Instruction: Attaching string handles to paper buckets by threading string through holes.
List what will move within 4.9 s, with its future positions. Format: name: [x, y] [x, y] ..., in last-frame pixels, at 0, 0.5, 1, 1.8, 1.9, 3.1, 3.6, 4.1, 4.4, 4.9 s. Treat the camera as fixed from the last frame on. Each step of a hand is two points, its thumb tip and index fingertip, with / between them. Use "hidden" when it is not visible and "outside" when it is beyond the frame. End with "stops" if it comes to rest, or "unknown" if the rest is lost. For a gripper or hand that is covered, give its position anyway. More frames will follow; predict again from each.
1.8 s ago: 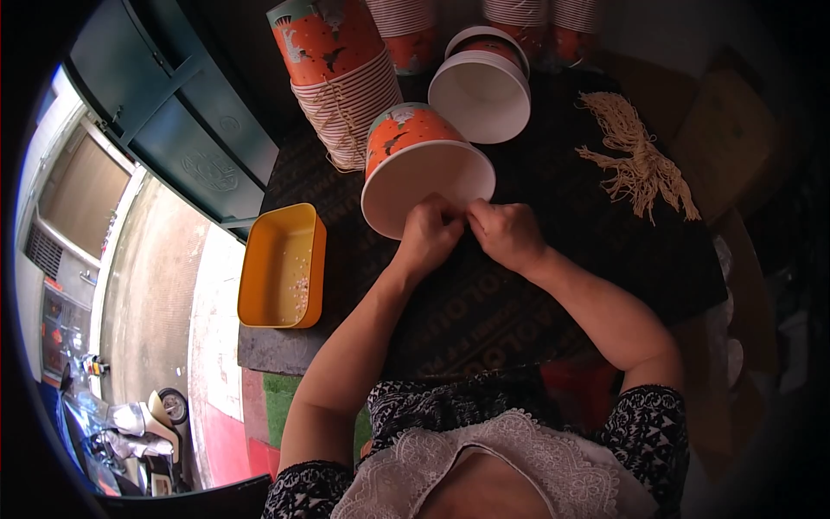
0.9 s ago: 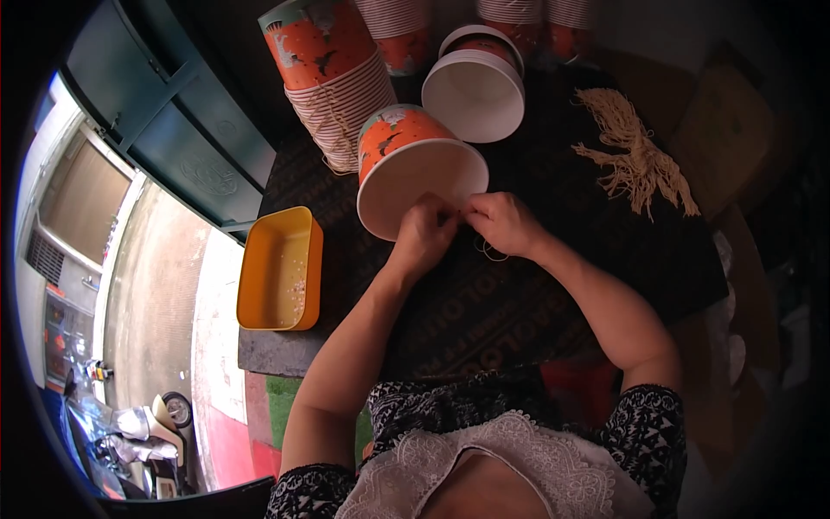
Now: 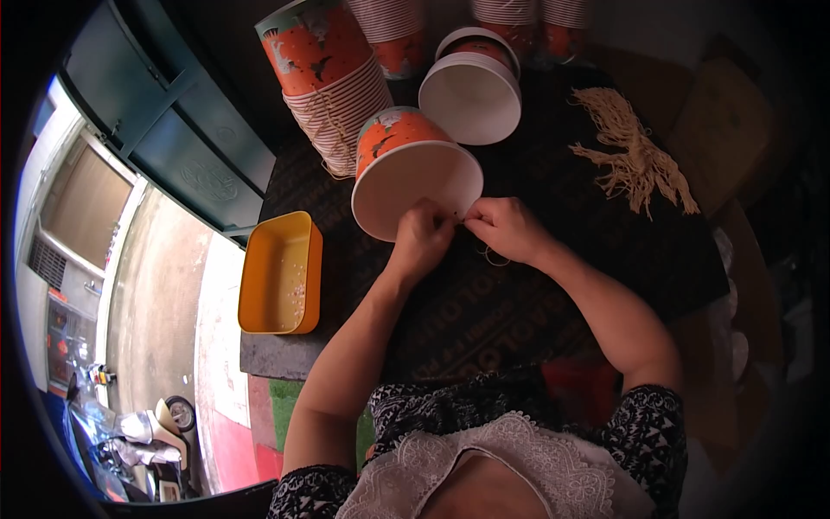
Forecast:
orange patterned paper bucket: [414, 171] [415, 168] [419, 166] [456, 194] [455, 197] [346, 145] [350, 154] [366, 159] [399, 158] [386, 160]
piece of beige string: [490, 259] [494, 266] [493, 266] [413, 336] [413, 336] [428, 233] [421, 261] [426, 264] [433, 255] [443, 250]
left hand: [450, 222]/[447, 221] [446, 219]/[443, 218] [443, 215]/[438, 220] [432, 233]/[391, 215] [428, 236]/[387, 222] [371, 187]/[392, 189] [373, 191]/[393, 193] [381, 193]/[404, 197] [396, 197]/[424, 206] [397, 204]/[425, 210]
right hand: [470, 219]/[471, 218] [482, 228]/[474, 227] [485, 231]/[478, 231] [510, 171]/[512, 161] [508, 174]/[509, 162] [496, 198]/[494, 203] [527, 160]/[522, 173] [504, 202]/[510, 207] [474, 218]/[491, 217] [489, 196]/[489, 198]

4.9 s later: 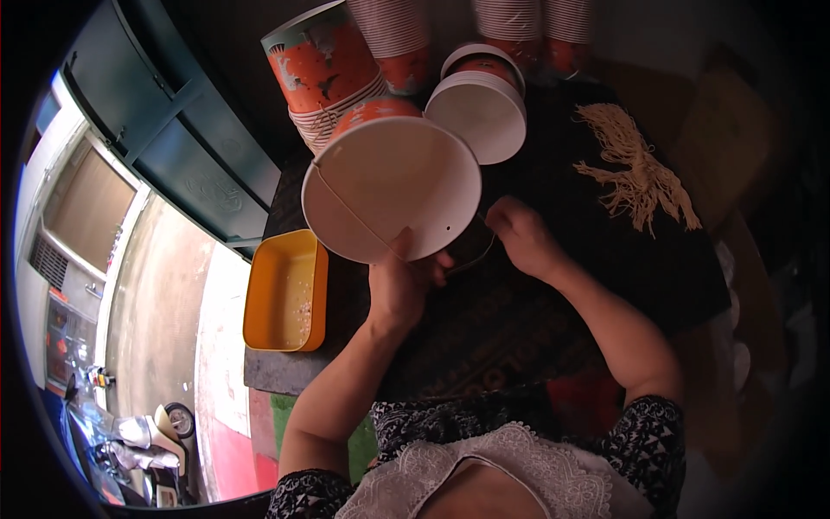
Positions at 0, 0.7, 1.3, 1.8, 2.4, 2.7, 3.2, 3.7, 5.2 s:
orange patterned paper bucket: [390, 182] [397, 185] [414, 188] [418, 190] [422, 191] [422, 191] [423, 191] stops
piece of beige string: [447, 271] [459, 285] [466, 296] stops
left hand: [402, 226]/[429, 231] [403, 239]/[435, 253] [408, 240]/[440, 260] [410, 240]/[444, 262] [414, 241]/[446, 263] [414, 240]/[447, 263] [414, 240]/[448, 264] [416, 241]/[450, 267] [478, 281]/[480, 274]
right hand: [492, 216]/[492, 219] [482, 237]/[486, 244] [469, 256]/[471, 268] [465, 256]/[467, 264] [466, 256]/[468, 264] [465, 259]/[467, 266] [465, 260]/[466, 271] [468, 256]/[465, 263] [475, 230]/[475, 242]

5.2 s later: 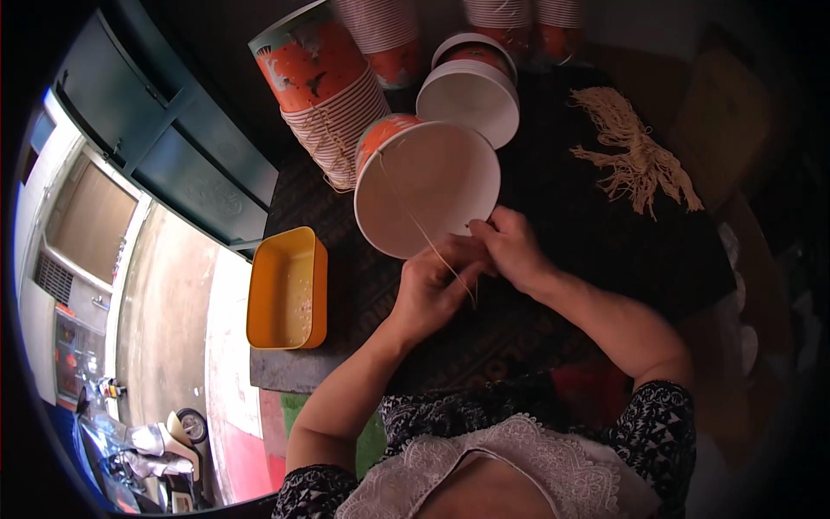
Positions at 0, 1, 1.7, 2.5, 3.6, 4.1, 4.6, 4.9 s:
orange patterned paper bucket: [424, 186] [396, 223] [402, 222] [408, 220] [416, 212] [416, 212] [426, 210] [425, 210]
piece of beige string: [463, 285] [463, 306] [466, 254] hidden [431, 233] [479, 250] [440, 245] [447, 249]
left hand: [478, 270]/[479, 264] [450, 250]/[450, 249] [439, 238]/[441, 232] [446, 234]/[443, 236] [471, 246]/[472, 243] [469, 247]/[468, 248] [480, 244]/[478, 246] [481, 242]/[476, 246]
right hand: [473, 220]/[474, 231] [457, 242]/[454, 244] [471, 251]/[479, 246] [466, 265]/[472, 247] [468, 234]/[473, 238] [497, 250]/[500, 252] [481, 233]/[477, 238] [488, 232]/[482, 234]

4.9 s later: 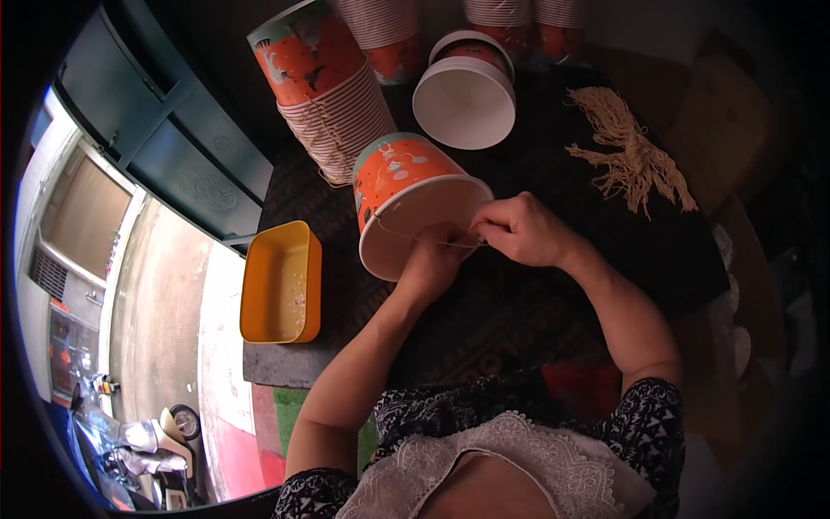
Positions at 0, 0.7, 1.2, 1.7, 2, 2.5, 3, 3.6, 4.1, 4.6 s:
piece of beige string: [441, 244] [440, 249] [443, 250] [440, 248] [437, 282] [446, 277] [447, 276] [440, 256] stops
left hand: [474, 238]/[470, 242] [479, 238]/[475, 251] [476, 241]/[473, 250] [475, 241]/[472, 246] [474, 238]/[475, 241] [466, 231]/[472, 236] [460, 233]/[468, 230] [453, 233]/[458, 243] [457, 231]/[460, 239] [450, 231]/[457, 236]
right hand: [482, 228]/[476, 230] [472, 227]/[465, 235] [477, 214]/[472, 229] [467, 233]/[463, 236] [455, 334]/[448, 333] [487, 220]/[480, 213] [472, 228]/[473, 222] [472, 237]/[473, 234] [472, 229]/[470, 227] [465, 232]/[468, 225]

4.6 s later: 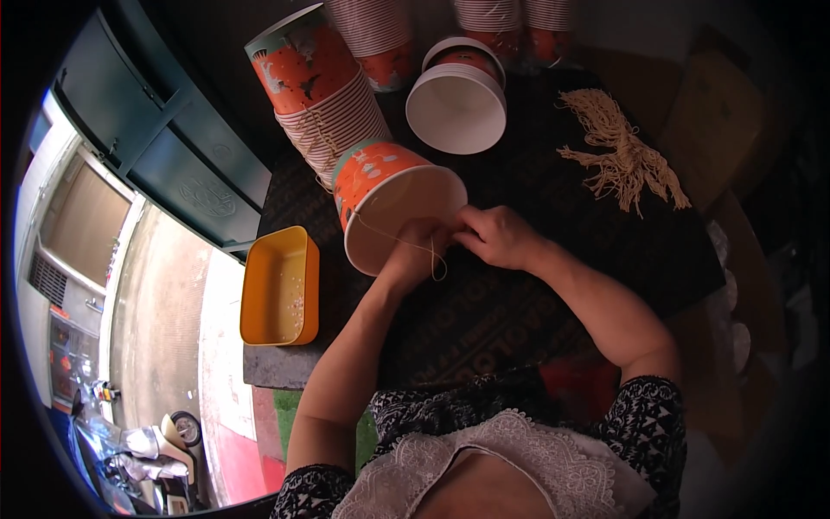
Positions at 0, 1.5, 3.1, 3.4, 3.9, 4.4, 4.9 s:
orange patterned paper bucket: [398, 206] [391, 210] [409, 195] stops
piece of beige string: [437, 261] [424, 254] [435, 267] [435, 267] [430, 256] [432, 247] [418, 244]
left hand: [444, 233]/[452, 239] [446, 235]/[447, 246] [444, 236]/[437, 228] [447, 235]/[441, 228] [442, 233]/[439, 230] [437, 231]/[432, 230] [446, 228]/[445, 230]

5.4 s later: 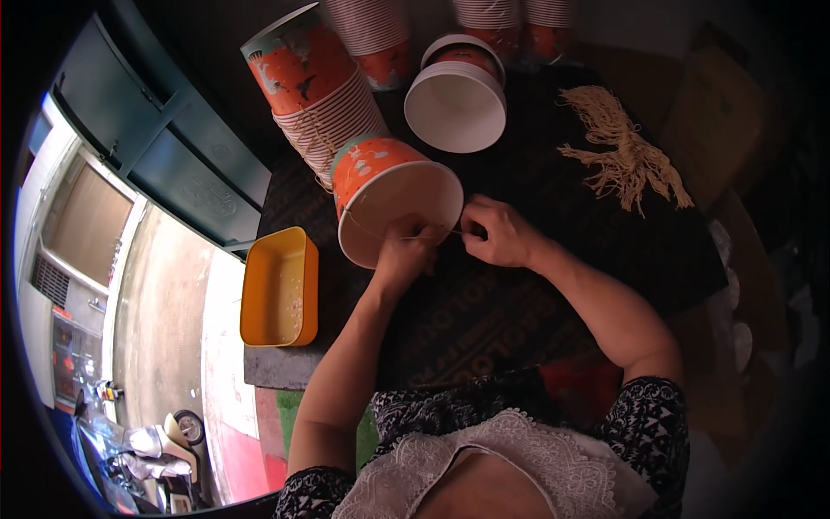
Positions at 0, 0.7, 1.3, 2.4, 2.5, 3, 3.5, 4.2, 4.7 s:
orange patterned paper bucket: [394, 201] [393, 202] [399, 203] [417, 173] [410, 175] [382, 185] [382, 185] [420, 172] [456, 153]
piece of beige string: [418, 237] [416, 237] [417, 229] [461, 266] [452, 259] [418, 256] [437, 261] [451, 264] [475, 234]
left hand: [441, 227]/[440, 238] [441, 232]/[442, 239] [433, 236]/[437, 248] [476, 298]/[473, 295] [473, 289]/[470, 290] [453, 253]/[450, 252] [472, 279]/[459, 279] [441, 285]/[427, 268] [479, 255]/[475, 248]
right hand: [471, 236]/[468, 228] [455, 228]/[462, 228] [463, 231]/[467, 229] [470, 197]/[484, 223] [467, 194]/[484, 224] [453, 224]/[462, 268] [473, 202]/[465, 217] [461, 240]/[438, 194] [478, 243]/[451, 193]

